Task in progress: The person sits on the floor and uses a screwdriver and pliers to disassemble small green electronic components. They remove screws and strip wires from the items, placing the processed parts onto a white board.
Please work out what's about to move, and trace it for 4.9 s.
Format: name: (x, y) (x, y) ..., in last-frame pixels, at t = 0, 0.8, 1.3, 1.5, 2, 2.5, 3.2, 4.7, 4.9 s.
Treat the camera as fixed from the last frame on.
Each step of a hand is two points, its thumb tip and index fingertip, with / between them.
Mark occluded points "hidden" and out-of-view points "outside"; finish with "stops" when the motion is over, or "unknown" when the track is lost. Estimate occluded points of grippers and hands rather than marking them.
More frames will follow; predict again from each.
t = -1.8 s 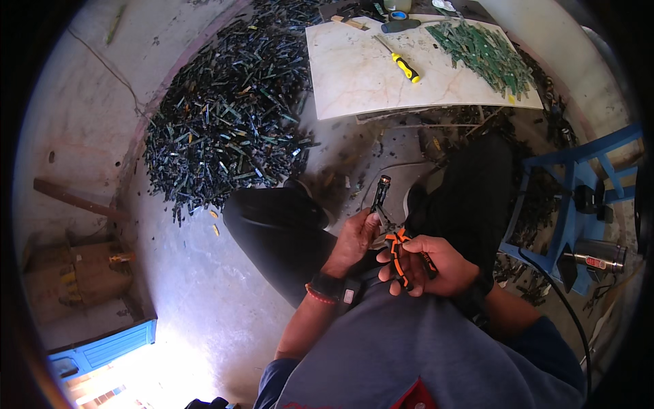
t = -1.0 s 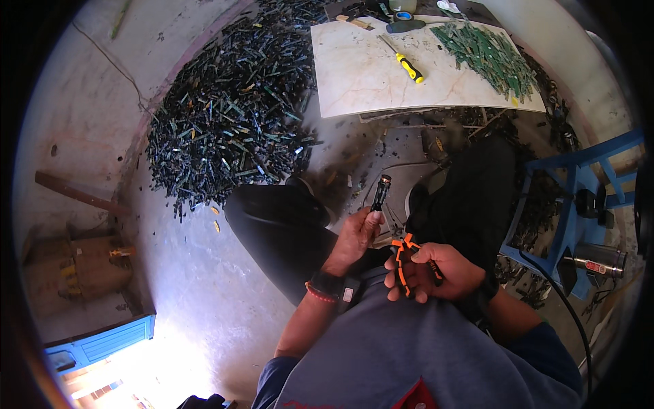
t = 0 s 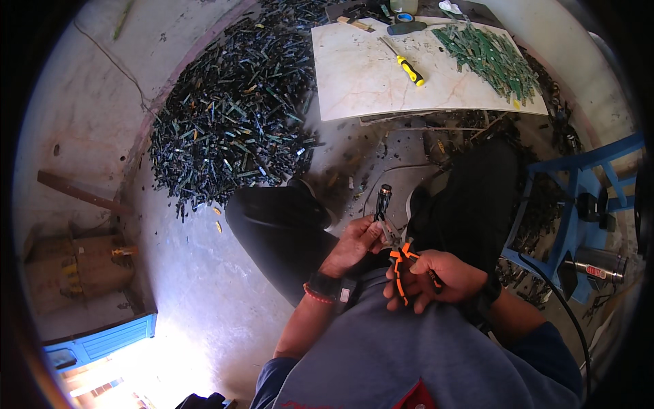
orange-handled pliers: (401, 253) (395, 247) (401, 245) (401, 247) (418, 233) (409, 236) (396, 237) (411, 218) (412, 222)
left hand: (383, 221)/(387, 236) (380, 222)/(386, 231) (381, 220)/(381, 237) (381, 220)/(380, 236) (376, 218)/(379, 231) (368, 205)/(380, 230) (365, 201)/(378, 225) (357, 200)/(376, 220) (347, 198)/(373, 216)
right hand: (414, 269)/(393, 278) (405, 258)/(380, 271) (411, 255)/(389, 267) (413, 258)/(394, 270) (428, 249)/(432, 247) (419, 249)/(427, 246) (401, 255)/(400, 262) (417, 229)/(421, 219) (415, 239)/(421, 238)

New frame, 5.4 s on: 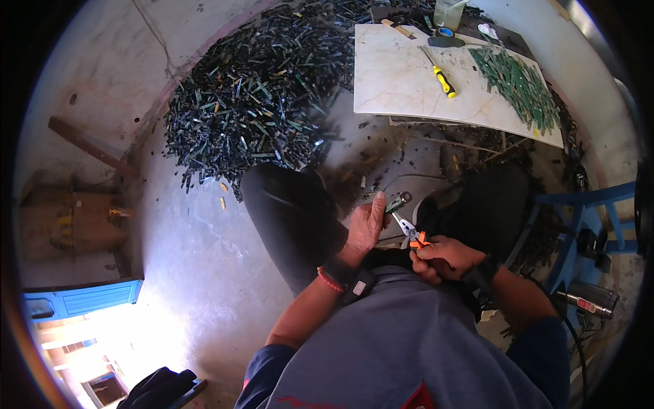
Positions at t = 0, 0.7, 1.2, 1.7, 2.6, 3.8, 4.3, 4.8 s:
orange-handled pliers: (417, 239) (425, 224) (425, 188) (412, 175) (426, 170) (445, 136) (479, 89) (475, 85)
black plastic housing: (394, 204) (376, 192) (387, 202) (392, 209) (397, 204) (393, 198) (384, 192) (387, 190)
green circuit board strip: (393, 204) hidden hidden hidden hidden hidden (385, 189) (387, 188)
left hand: (378, 192)/(382, 223) (375, 198)/(373, 223) (389, 205)/(376, 232) (395, 210)/(385, 237) (386, 204)/(387, 227) (380, 197)/(382, 224) (373, 194)/(379, 222) (375, 193)/(382, 224)
right hand: (419, 254)/(419, 263) (426, 235)/(429, 232) (415, 200)/(411, 197) (398, 193)/(399, 184) (415, 181)/(411, 176) (443, 143)/(437, 141) (475, 92)/(488, 88) (411, 159)/(415, 155)

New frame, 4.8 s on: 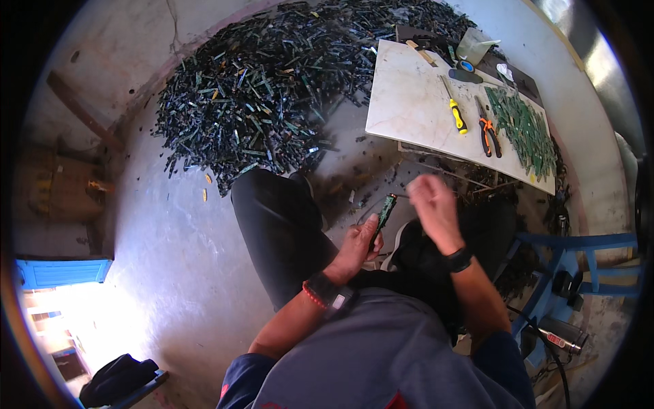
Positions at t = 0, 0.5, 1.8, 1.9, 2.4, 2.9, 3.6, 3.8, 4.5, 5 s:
black plastic housing: (385, 215) (390, 231) (392, 224) (395, 223) (399, 224) (399, 228) (397, 230) (397, 231) (394, 239) (391, 235)
green circuit board strip: (385, 213) (391, 231) (394, 221) (398, 221) (400, 222) (402, 225) (399, 227) (400, 228) (397, 236) (394, 232)
left hand: (373, 215)/(375, 246) (372, 216)/(389, 239) (371, 215)/(375, 238) (376, 219)/(377, 241) (379, 221)/(373, 250) (384, 226)/(376, 253) (386, 225)/(378, 252) (386, 226)/(377, 252) (386, 233)/(373, 260) (379, 225)/(371, 252)
right hand: (413, 187)/(417, 183) (387, 211)/(378, 209) (418, 218)/(412, 212) (420, 216)/(414, 210) (421, 213)/(414, 209) (420, 216)/(414, 210) (415, 221)/(408, 213) (417, 221)/(408, 214) (413, 227)/(407, 222) (411, 225)/(406, 218)

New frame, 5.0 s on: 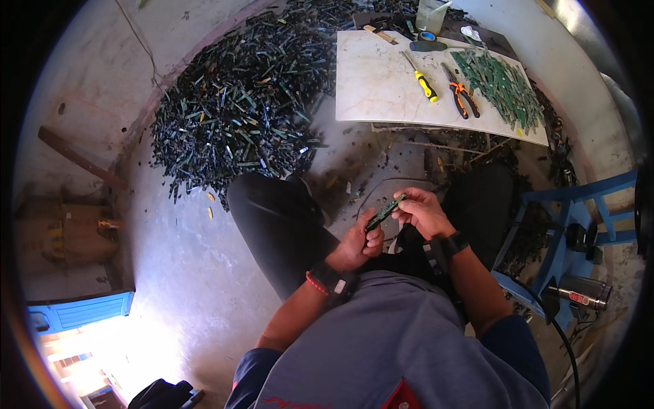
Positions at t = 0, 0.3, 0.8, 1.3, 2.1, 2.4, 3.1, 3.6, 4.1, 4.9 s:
yellow-handled screwdriver: (420, 77) (420, 77) (420, 77) (420, 77) (420, 77) (420, 77) (420, 77) (420, 77) (410, 80) (419, 95)
black plastic housing: (383, 216) (379, 215) (377, 217) (384, 222) (373, 223) (381, 211) (389, 115) (389, 107) (388, 111) (391, 115)
green circuit board strip: (385, 213) (381, 212) (379, 214) (387, 219) hidden hidden (388, 115) (387, 106) (386, 110) (390, 114)
left hand: (370, 209)/(366, 236) (366, 207)/(364, 235) (368, 212)/(367, 237) (373, 210)/(369, 236) (363, 194)/(372, 215) (376, 183)/(384, 212) (366, 124)/(381, 144) (373, 109)/(379, 129) (373, 115)/(378, 138) (377, 121)/(384, 139)
right hand: (401, 202)/(395, 197) (398, 201)/(393, 199) (398, 202)/(394, 203) (406, 204)/(400, 208) (385, 238)/(384, 234) (388, 218)/(385, 210) (383, 124)/(380, 131) (446, 94)/(455, 86) (427, 105)/(433, 93) (440, 112)/(447, 106)

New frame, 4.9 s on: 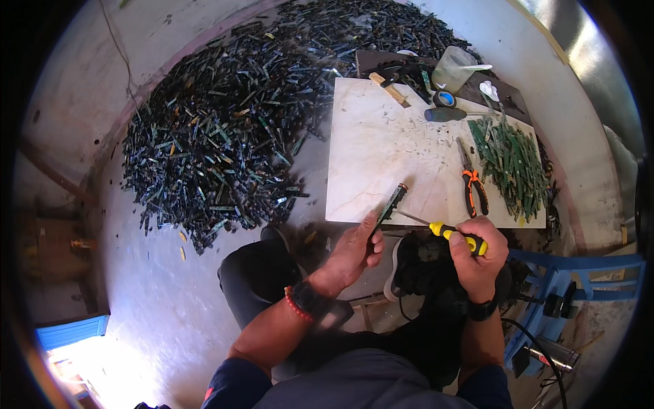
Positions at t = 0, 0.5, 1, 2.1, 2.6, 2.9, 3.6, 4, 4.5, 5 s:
yellow-handled screwdriver: (438, 229) (432, 230) (428, 232) (424, 239) (430, 244) (428, 244) (429, 246) (437, 240) (453, 222) (443, 228)
left hand: (374, 215)/(379, 235) (375, 212)/(383, 234) (376, 212)/(384, 232) (381, 207)/(380, 236) (383, 210)/(378, 238) (380, 210)/(376, 239) (372, 208)/(365, 236) (374, 213)/(365, 237) (363, 207)/(358, 231) (363, 208)/(358, 233)
right hand: (453, 234)/(463, 230) (446, 233)/(455, 230) (443, 232)/(446, 227) (440, 247)/(442, 239) (440, 246)/(441, 235) (439, 255)/(438, 240) (439, 252)/(438, 239) (453, 235)/(442, 237) (458, 233)/(455, 223) (452, 237)/(453, 226)

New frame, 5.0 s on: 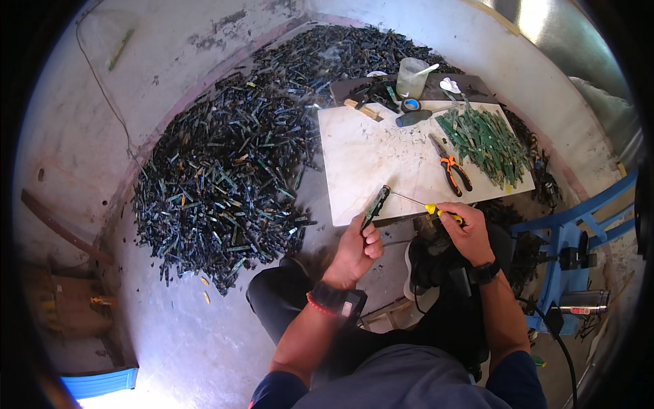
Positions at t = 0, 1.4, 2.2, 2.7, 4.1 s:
yellow-handled screwdriver: (431, 209) (407, 173) stops
black plastic housing: (376, 207) (381, 226) (388, 217) (393, 211) (379, 205)
green circuit board strip: (376, 206) (379, 229) (381, 217) (387, 197) (429, 162)
left hand: (362, 213)/(363, 234) (373, 215)/(376, 242) (381, 218)/(382, 250) (386, 213)/(385, 246) (378, 222)/(379, 251)
right hand: (444, 216)/(442, 207) (398, 216)/(389, 211) (399, 208)/(391, 204) (401, 202)/(394, 195) (430, 163)/(421, 168)

